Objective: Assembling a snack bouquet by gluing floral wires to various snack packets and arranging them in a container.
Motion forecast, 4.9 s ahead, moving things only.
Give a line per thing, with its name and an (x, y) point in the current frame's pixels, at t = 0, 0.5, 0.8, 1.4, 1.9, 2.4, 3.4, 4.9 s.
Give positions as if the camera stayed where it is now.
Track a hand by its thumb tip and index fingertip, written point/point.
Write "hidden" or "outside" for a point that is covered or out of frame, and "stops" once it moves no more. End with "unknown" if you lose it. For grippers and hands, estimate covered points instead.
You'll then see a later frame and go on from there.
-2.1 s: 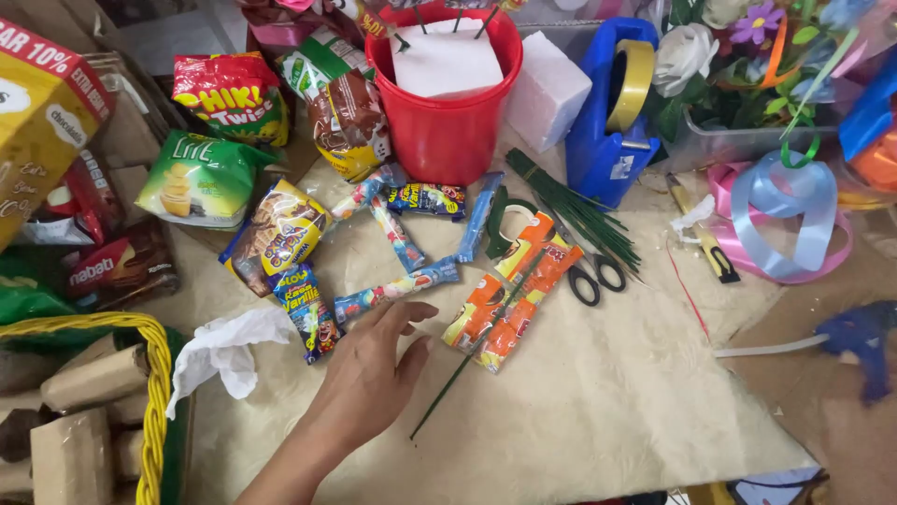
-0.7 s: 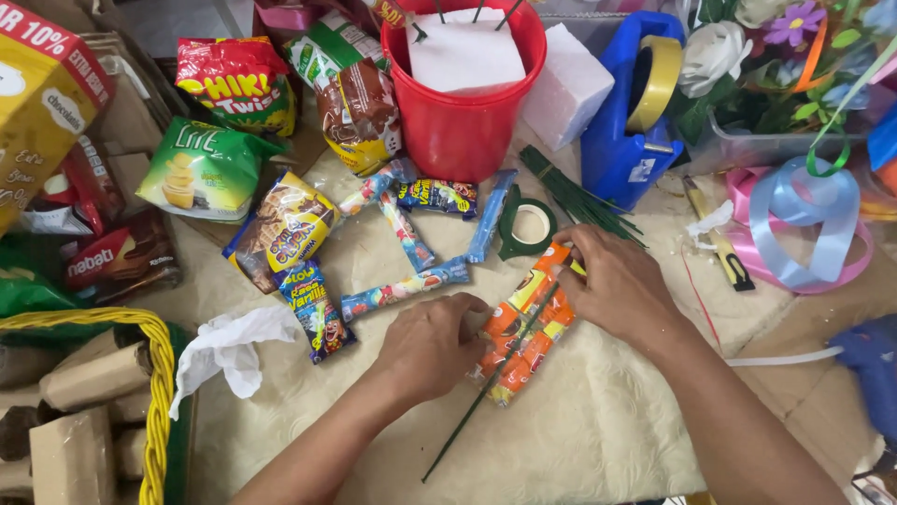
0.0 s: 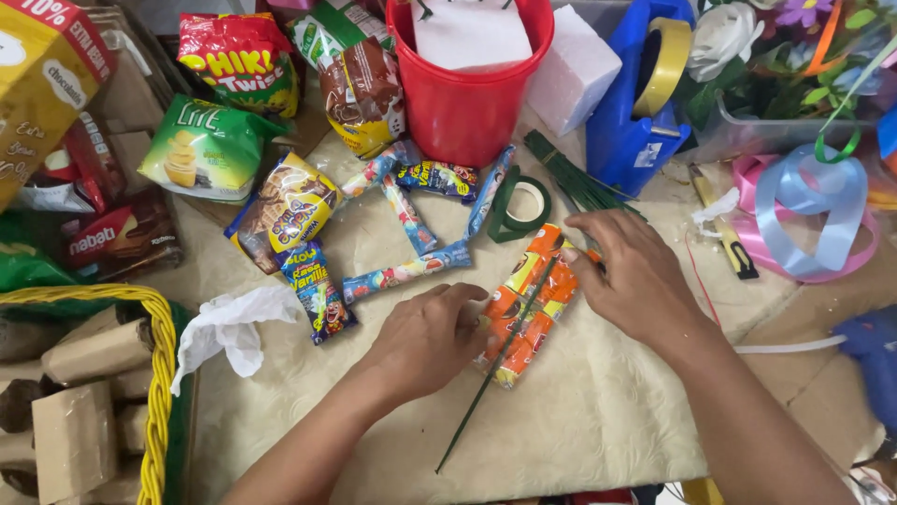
left hand: (475, 335)/(478, 300) (492, 404)/(474, 330) (488, 400)/(472, 335) (491, 360)/(472, 337) (485, 353)/(480, 353) (481, 357)/(479, 354) (471, 354)/(478, 350) (473, 356)/(481, 342)
right hand: (574, 253)/(568, 224) (572, 289)/(553, 268) (569, 285)/(550, 261) (573, 286)/(551, 261) (525, 384)/(506, 370) (520, 387)/(503, 369) (496, 395)/(495, 363) (496, 406)/(500, 369)

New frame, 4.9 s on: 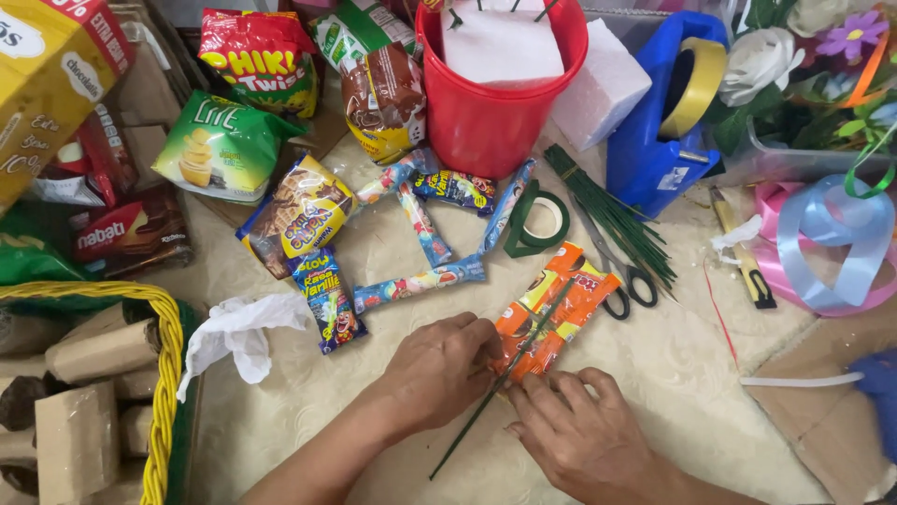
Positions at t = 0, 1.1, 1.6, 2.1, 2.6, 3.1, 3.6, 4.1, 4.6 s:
left hand: (484, 370)/(492, 356) (513, 357)/(521, 326) (519, 353)/(518, 331) (521, 350)/(514, 334) (524, 354)/(517, 333) (516, 359)/(510, 327) (525, 359)/(516, 317) (529, 378)/(518, 297) (539, 376)/(526, 284)
right hand: (507, 423)/(512, 386) (545, 373)/(546, 337) (543, 369)/(548, 339) (533, 375)/(547, 340) (531, 374)/(546, 342) (575, 333)/(574, 300) (574, 321)/(572, 298) (595, 298)/(597, 259) (614, 287)/(614, 251)

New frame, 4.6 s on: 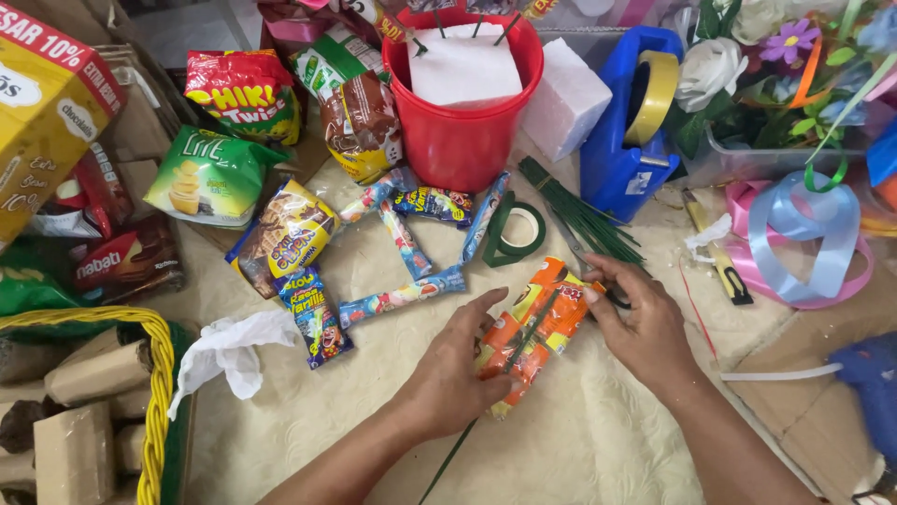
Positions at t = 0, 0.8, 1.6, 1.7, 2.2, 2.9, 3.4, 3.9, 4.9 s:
orange snack packets taped to a green floral wire: (533, 331) (558, 316) (560, 307) (545, 290) (476, 183) (466, 173) (492, 179) stops
left hand: (517, 381)/(503, 293) (530, 386)/(505, 281) (522, 376)/(529, 343) (515, 365)/(523, 323) (488, 270)/(477, 229) (492, 232)/(477, 207) (515, 250)/(497, 211) (508, 247)/(496, 213) (508, 246)/(495, 212)
right hand: (589, 292)/(588, 257) (619, 299)/(599, 283) (639, 305)/(594, 281) (628, 312)/(575, 268) (551, 338)/(521, 307) (504, 322)/(503, 340) (660, 139)/(671, 157) (657, 135)/(658, 156) (644, 184)/(646, 206)

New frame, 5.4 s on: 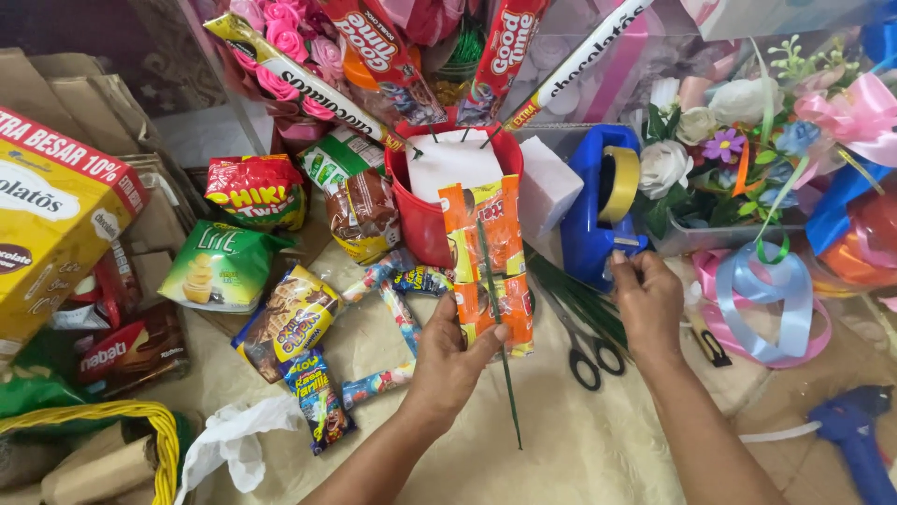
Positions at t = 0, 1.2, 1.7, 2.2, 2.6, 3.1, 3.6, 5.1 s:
orange snack packets taped to a green floral wire: (488, 267) (513, 279) (538, 306) (540, 304) (541, 300) (538, 295) (529, 288) (511, 324)
left hand: (505, 323)/(491, 290) (523, 341)/(512, 298) (527, 372)/(522, 339) (530, 373)/(530, 333) (532, 373)/(529, 337) (518, 334)/(512, 339) (511, 330)/(503, 333) (501, 315)/(497, 275)
right hand: (618, 255)/(626, 284) (569, 335)/(563, 313) (537, 362)/(568, 349) (524, 371)/(558, 352) (527, 356)/(558, 336) (526, 358)/(564, 316) (522, 349)/(574, 303) (519, 360)/(509, 352)

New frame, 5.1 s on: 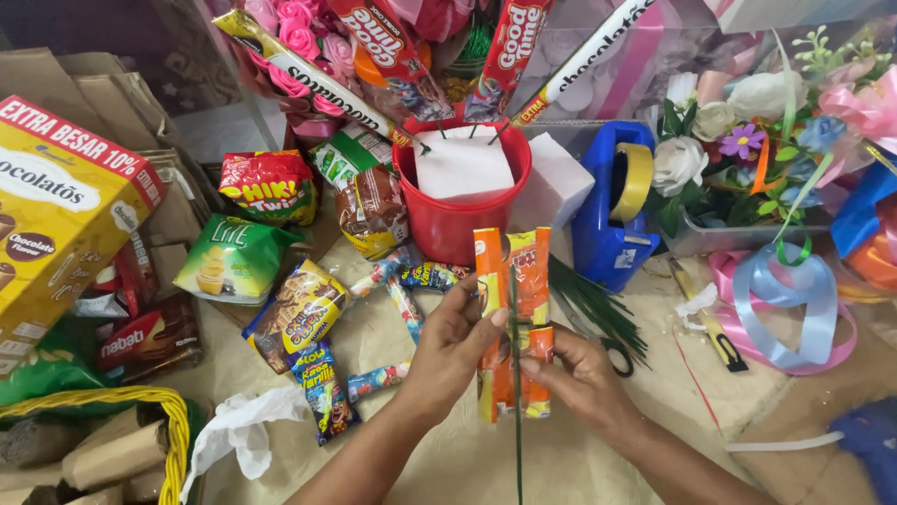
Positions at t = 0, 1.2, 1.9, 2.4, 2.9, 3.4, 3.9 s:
orange snack packets taped to a green floral wire: (514, 323) (510, 325) (511, 326) (512, 329) (511, 327) (523, 338) (522, 340)
left hand: (503, 313)/(501, 273) (492, 309)/(500, 277) (495, 309)/(501, 278) (496, 312)/(502, 281) (494, 310)/(498, 279) (502, 324)/(523, 288) (504, 314)/(530, 286)
right hand: (523, 359)/(513, 352) (635, 216)/(643, 245) (649, 251)/(644, 272) (628, 256)/(634, 282) (627, 266)/(638, 299) (553, 354)/(565, 361) (541, 333)/(559, 341)

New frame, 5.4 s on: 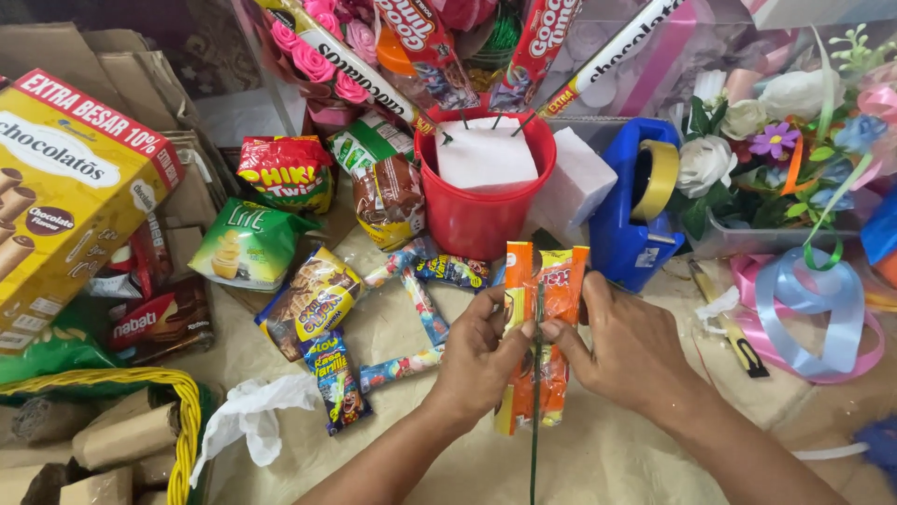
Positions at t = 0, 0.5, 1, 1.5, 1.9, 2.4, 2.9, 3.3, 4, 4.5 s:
right hand: (550, 324)/(582, 301) (554, 310)/(569, 320) (547, 311)/(533, 298) (553, 304)/(535, 309) (668, 220)/(674, 240) (668, 210)/(668, 221) (673, 247)/(665, 265) (656, 257)/(650, 278) stops

